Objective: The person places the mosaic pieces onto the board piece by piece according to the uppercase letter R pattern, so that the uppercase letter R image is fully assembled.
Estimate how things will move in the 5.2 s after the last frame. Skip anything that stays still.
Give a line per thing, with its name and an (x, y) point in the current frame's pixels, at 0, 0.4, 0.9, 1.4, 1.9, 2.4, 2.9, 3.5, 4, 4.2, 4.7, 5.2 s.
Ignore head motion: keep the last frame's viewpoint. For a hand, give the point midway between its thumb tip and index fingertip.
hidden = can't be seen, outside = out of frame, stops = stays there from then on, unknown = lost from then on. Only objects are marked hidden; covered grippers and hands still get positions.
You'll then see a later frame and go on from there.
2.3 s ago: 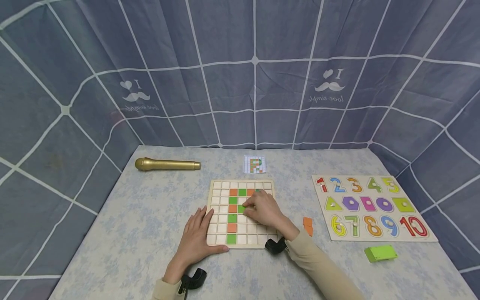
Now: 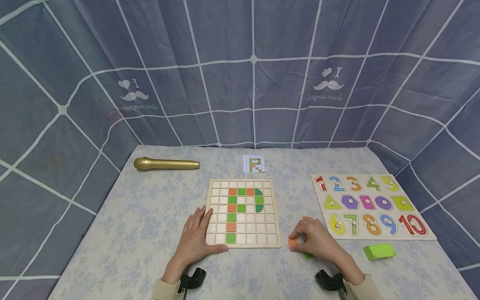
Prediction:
orange square mosaic tile: (293, 243) (291, 240) (267, 215) (251, 207) stops
right hand: (287, 247) (284, 242) (263, 218) (247, 209) (247, 208) (248, 209) (249, 209) (273, 207) (293, 209) (296, 211) (300, 216) (303, 220)

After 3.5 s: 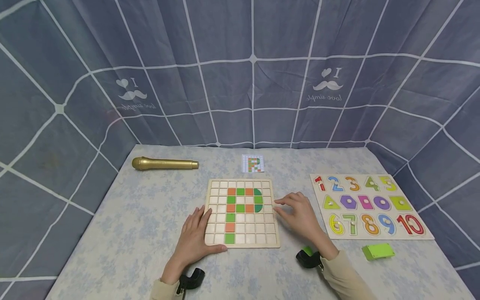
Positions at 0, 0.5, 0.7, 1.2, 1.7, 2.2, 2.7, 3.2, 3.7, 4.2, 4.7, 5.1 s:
orange square mosaic tile: (306, 220) (306, 220) (306, 220) (306, 220) (306, 220) (306, 219) (280, 213) (246, 216) (241, 217) stops
right hand: (272, 207) (292, 209) (295, 211) (299, 216) (302, 220) (301, 221) (276, 215) (244, 217) (237, 217) (237, 217) stops

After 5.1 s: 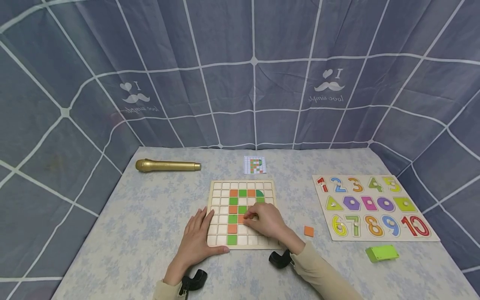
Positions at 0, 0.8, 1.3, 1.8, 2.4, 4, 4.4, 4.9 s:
green square mosaic tile: (310, 254) (310, 254) (310, 254) (310, 254) (310, 253) (253, 226) stops
right hand: (241, 221) (274, 225) (293, 236) (296, 243) (303, 257) (251, 227) stops

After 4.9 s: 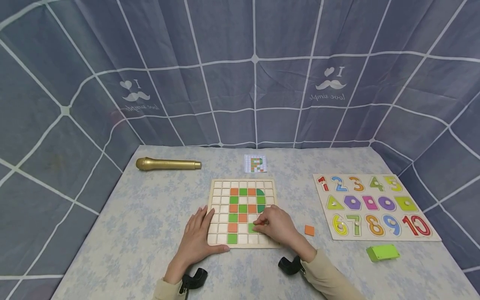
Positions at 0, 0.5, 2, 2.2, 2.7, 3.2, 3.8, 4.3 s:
orange square mosaic tile: (309, 230) (309, 230) (309, 230) (309, 230) (310, 231) (309, 231) (276, 235) (264, 236)
right hand: (251, 228) (252, 228) (296, 223) (298, 225) (302, 231) (304, 233) (274, 237) (260, 239)

